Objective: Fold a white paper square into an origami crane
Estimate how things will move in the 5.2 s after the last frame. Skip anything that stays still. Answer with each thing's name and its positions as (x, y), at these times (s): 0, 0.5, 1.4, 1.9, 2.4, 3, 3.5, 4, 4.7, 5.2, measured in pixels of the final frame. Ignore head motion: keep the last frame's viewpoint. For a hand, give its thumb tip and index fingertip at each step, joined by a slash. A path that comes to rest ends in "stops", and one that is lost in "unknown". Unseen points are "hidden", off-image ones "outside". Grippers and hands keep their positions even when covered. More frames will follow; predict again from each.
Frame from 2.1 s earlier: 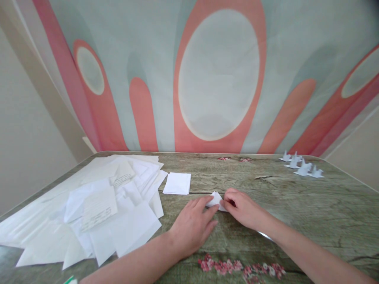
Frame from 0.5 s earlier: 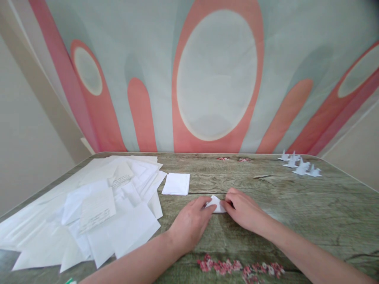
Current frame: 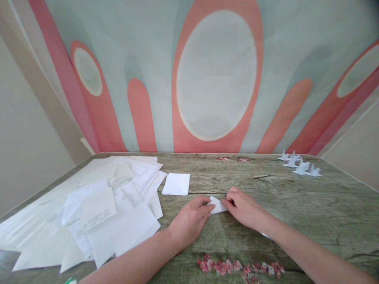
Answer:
left hand: (209, 214)/(218, 209) (209, 212)/(217, 208) (209, 212)/(216, 206) (211, 216)/(217, 208) (211, 216)/(216, 208) (211, 216)/(217, 207) (213, 218)/(217, 209) (209, 215)/(216, 209) (217, 221)/(216, 208) (219, 229)/(215, 208)
right hand: (224, 200)/(231, 210) (224, 200)/(230, 208) (224, 203)/(221, 203) (224, 203)/(221, 203) (219, 205)/(213, 201) (220, 209)/(212, 202) (219, 208)/(213, 202) (219, 209)/(213, 203) (228, 216)/(218, 215) (223, 217)/(217, 213)

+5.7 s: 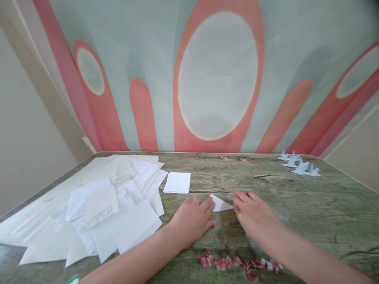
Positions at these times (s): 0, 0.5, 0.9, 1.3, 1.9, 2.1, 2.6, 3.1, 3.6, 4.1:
left hand: (215, 224)/(216, 206) (217, 225)/(216, 206) (221, 230)/(218, 209) (222, 234)/(219, 210) (218, 234)/(209, 215) (214, 235)/(204, 218) (213, 235)/(203, 222) (211, 229)/(205, 222) (207, 214)/(208, 199) (205, 204)/(207, 194)
right hand: (240, 212)/(239, 218) (226, 213)/(220, 208) (225, 215)/(220, 209) (225, 214)/(220, 208) (224, 213)/(220, 208) (225, 212)/(220, 208) (240, 215)/(238, 221) (226, 206)/(223, 198) (221, 211)/(221, 203) (219, 201)/(221, 206)

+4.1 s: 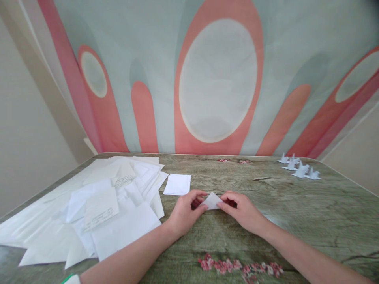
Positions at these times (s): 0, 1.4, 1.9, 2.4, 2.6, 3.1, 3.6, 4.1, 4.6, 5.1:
folded white origami paper: (212, 203) (213, 202) (213, 202) (213, 206) (211, 207) (209, 203) (206, 197) (207, 201) (208, 199) (211, 198)
left hand: (206, 206)/(207, 197) (203, 199)/(209, 195) (205, 200)/(210, 195) (215, 216)/(213, 195) (220, 229)/(217, 195) (205, 198)/(210, 191) (203, 192)/(208, 191) (205, 196)/(209, 192) (206, 197)/(209, 196) (206, 199)/(208, 192)
right hand: (220, 204)/(221, 208) (220, 204)/(221, 195) (220, 205)/(220, 204) (223, 208)/(215, 211) (223, 209)/(215, 212) (224, 207)/(215, 208) (224, 206)/(215, 200) (224, 204)/(214, 203) (221, 203)/(217, 204) (221, 200)/(221, 205)

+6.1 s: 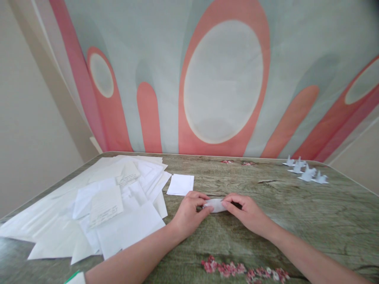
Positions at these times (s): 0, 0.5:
left hand: (212, 208)/(212, 211) (209, 208)/(214, 200)

